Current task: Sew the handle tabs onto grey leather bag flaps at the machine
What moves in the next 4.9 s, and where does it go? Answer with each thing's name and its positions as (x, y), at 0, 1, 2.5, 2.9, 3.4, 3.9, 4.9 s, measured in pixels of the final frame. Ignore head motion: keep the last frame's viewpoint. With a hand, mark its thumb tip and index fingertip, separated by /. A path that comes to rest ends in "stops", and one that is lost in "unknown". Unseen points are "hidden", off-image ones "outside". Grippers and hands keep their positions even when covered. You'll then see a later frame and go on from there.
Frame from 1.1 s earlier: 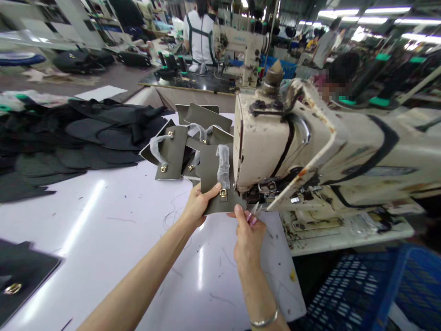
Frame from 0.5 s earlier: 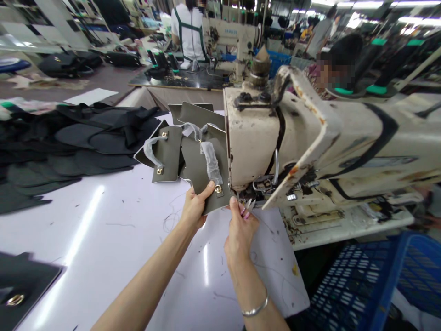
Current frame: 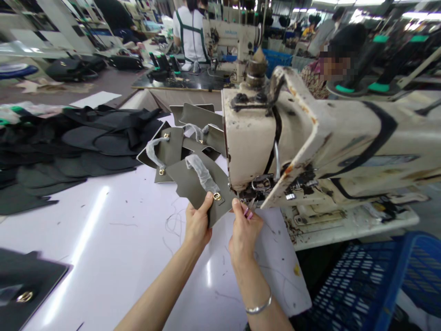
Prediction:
grey leather flap with wrapped handle: (201, 184) (202, 223) (201, 175) (190, 158) (201, 116) stops
grey leather flap with wrapped handle: hidden hidden (193, 232) (193, 232) (209, 222) (214, 225) (216, 223)
pink thread snips: (248, 211) (259, 216) hidden (220, 213) (271, 226) (261, 212) (260, 217)
left hand: (215, 192)/(210, 189) (228, 221)/(231, 225) (205, 182)/(213, 173) (186, 151)/(193, 144) (236, 232)/(235, 236) (232, 231)/(241, 245) (240, 225)/(240, 244)
right hand: (236, 199)/(232, 213) (245, 206)/(249, 224) unknown

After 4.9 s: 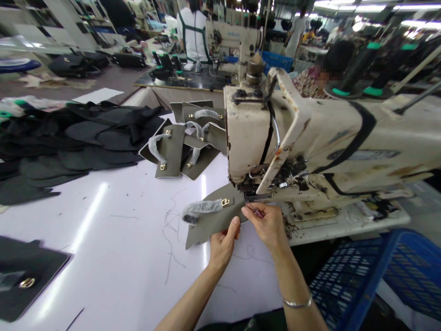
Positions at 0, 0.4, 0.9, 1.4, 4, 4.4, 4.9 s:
grey leather flap with wrapped handle: (214, 215) (216, 215) (217, 214) (204, 215) (208, 235) (243, 247) (249, 240)
pink thread snips: (256, 211) (263, 208) (263, 216) (263, 216) (249, 205) (259, 203) (261, 209)
left hand: (238, 218)/(237, 237) (237, 220)/(239, 231) (238, 232)/(239, 258) (236, 201)/(236, 188) unknown
right hand: (244, 208)/(245, 217) (246, 210)/(246, 215) (245, 214)/(243, 226) (245, 214)/(247, 228) (238, 196)/(234, 209) (240, 201)/(241, 212) (243, 213)/(241, 220)

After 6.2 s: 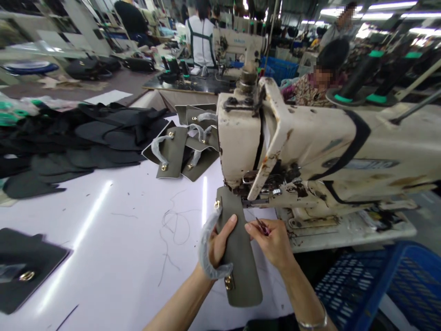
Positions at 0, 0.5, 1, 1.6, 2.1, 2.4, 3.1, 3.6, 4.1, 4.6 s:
grey leather flap with wrapped handle: (236, 246) (234, 232) (233, 221) (230, 214) (227, 211) (223, 209) (215, 204) stops
pink thread snips: (263, 227) (259, 214) (258, 208) (261, 208) (260, 209) (256, 209) (252, 205) (252, 206) (253, 206) (248, 209)
left hand: (236, 216)/(235, 218) (232, 202)/(231, 202) (235, 197)/(236, 201) (237, 195)/(238, 202) (236, 193)/(235, 196) (236, 193)/(234, 193) unknown
right hand: (247, 225)/(249, 238) (244, 210)/(243, 221) (243, 200)/(243, 212) (241, 202)/(241, 206) (240, 202)/(239, 208) (239, 201)/(237, 210) (236, 199)/(234, 209) (236, 198)/(233, 209) (236, 198)/(233, 209) (234, 200)/(232, 214)

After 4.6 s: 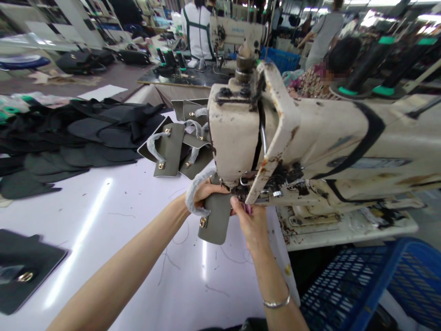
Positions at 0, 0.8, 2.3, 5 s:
grey leather flap with wrapped handle: (216, 202) (223, 204) (230, 212) (222, 182)
pink thread snips: (248, 208) (251, 205) (269, 198) (253, 212)
left hand: (230, 192)/(232, 182) (235, 190)/(234, 185) (240, 201)/(226, 195) unknown
right hand: (233, 199)/(231, 214) (233, 200)/(233, 203) (254, 200)/(265, 213) (238, 206)/(245, 223)

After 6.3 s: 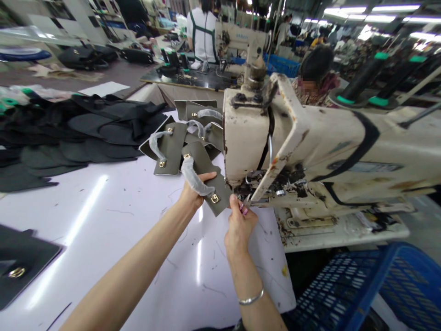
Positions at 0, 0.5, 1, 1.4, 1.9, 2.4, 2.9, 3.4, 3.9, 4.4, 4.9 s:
grey leather flap with wrapped handle: (206, 178) (199, 185) (198, 218) (192, 220) (186, 212) (192, 208) (188, 206) (201, 198) (197, 199) (195, 231) (235, 252)
pink thread snips: (244, 207) (243, 211) (254, 209) (254, 210) (252, 209) (253, 215) (251, 214) (249, 209) (244, 207) (245, 208) (254, 207)
left hand: (218, 175)/(215, 170) (211, 181)/(205, 178) (208, 227)/(213, 247) (232, 215)/(230, 193) (234, 204)/(231, 191) unknown
right hand: (235, 195)/(229, 211) (231, 202)/(234, 220) (240, 203)/(251, 219) (239, 205)/(242, 219) (238, 201)/(240, 213) (239, 209)/(249, 225) (238, 207)/(235, 221) (238, 196)/(228, 207) (235, 195)/(226, 203) (235, 196)/(228, 206) (238, 200)/(236, 208)

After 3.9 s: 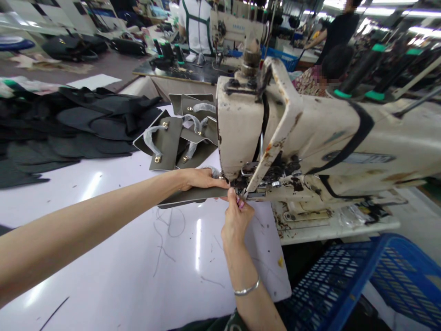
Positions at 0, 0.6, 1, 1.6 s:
grey leather flap with wrapped handle: (193, 194) (191, 225) (232, 244) (234, 234)
pink thread snips: (241, 201) (242, 202) (250, 201) (250, 200)
left hand: (229, 183)/(220, 187) (231, 187)/(229, 194) (231, 192)/(228, 189) (230, 186)/(222, 180)
right hand: (232, 189)/(223, 198) (232, 190)/(225, 201) (235, 194)/(232, 202) (233, 193)/(232, 199)

